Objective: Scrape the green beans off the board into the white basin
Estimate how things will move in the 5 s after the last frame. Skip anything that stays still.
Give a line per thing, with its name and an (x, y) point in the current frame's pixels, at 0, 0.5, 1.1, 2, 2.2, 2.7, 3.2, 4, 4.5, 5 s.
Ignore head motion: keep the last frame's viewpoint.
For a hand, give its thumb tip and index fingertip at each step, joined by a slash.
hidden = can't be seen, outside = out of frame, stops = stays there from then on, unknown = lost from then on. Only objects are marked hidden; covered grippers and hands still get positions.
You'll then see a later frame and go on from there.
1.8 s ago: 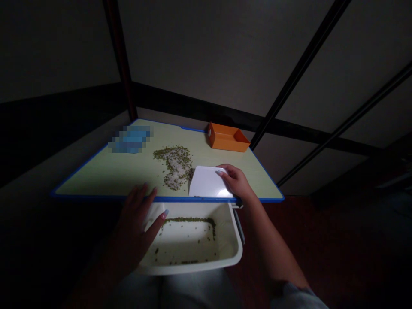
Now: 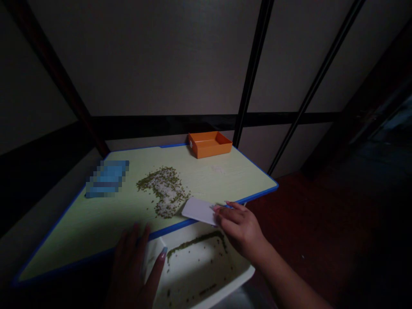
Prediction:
white plastic scraper: (202, 211) (205, 208) (199, 207) (210, 176) (212, 171) (202, 151) (193, 168) (164, 192) (182, 185) (190, 178)
left hand: (153, 258)/(147, 229) (155, 257)/(148, 229) (153, 256)/(147, 228) (151, 257)/(146, 229) (150, 255)/(146, 229) (150, 255)/(147, 230) (152, 254)/(146, 230) (153, 254)/(138, 231) stops
right hand: (220, 222)/(211, 223) (225, 218)/(215, 218) (217, 216)/(209, 217) (221, 184)/(216, 185) (221, 176)/(220, 179) (211, 147)/(210, 146) (199, 157)/(201, 158) (168, 177)/(173, 178) (186, 172)/(189, 172) (197, 164)/(199, 165)

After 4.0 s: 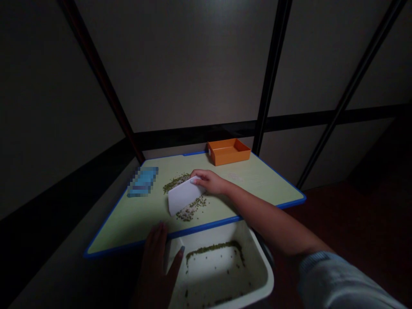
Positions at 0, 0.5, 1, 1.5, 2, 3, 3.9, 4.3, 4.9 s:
white plastic scraper: (185, 195) (200, 190) (207, 183) (191, 223) (195, 214) (203, 206) (204, 209) (216, 184) (217, 188)
right hand: (188, 182)/(192, 183) (204, 178)/(206, 178) (213, 171)/(215, 172) (209, 220)/(204, 223) (212, 216)/(207, 218) (222, 210)/(212, 209) (222, 209)/(211, 210) (232, 185)/(227, 186) (228, 184)/(225, 188)

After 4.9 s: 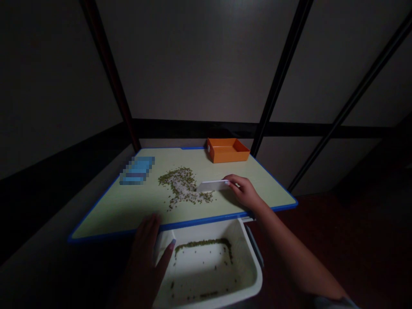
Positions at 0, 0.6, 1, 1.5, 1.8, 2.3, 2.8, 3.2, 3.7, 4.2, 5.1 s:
white plastic scraper: (214, 185) (221, 191) (238, 180) (234, 185) (235, 187) (236, 187) (238, 187) (236, 192) (236, 191) (238, 193) (236, 195)
right hand: (226, 182)/(222, 186) (234, 187)/(229, 189) (249, 172)/(245, 169) (243, 175)/(239, 172) (242, 177)/(238, 175) (245, 176)/(241, 174) (247, 176)/(243, 176) (243, 179)/(239, 179) (244, 179)/(241, 178) (246, 179)/(243, 180) (243, 181)/(238, 181)

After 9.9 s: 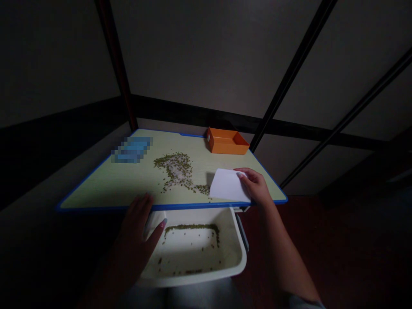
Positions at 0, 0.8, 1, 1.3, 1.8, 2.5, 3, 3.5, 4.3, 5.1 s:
right hand: (238, 174)/(235, 172) (244, 171)/(242, 170) (241, 172)/(239, 171) (242, 171)/(240, 170) (246, 170)/(243, 170) (246, 171)/(244, 171) (246, 172)/(244, 172) (242, 172)/(241, 173) (244, 170)/(242, 170) (243, 170)/(242, 169)

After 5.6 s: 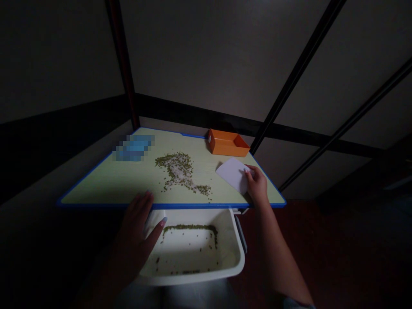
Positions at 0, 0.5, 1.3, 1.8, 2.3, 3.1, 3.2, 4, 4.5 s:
white plastic scraper: (234, 174) (226, 175) (228, 179) (230, 181) (230, 181) (229, 181) (229, 180) (230, 183) (229, 184)
right hand: (245, 170)/(244, 167) (237, 169)/(234, 165) (239, 170)/(236, 168) (240, 171)/(237, 170) stops

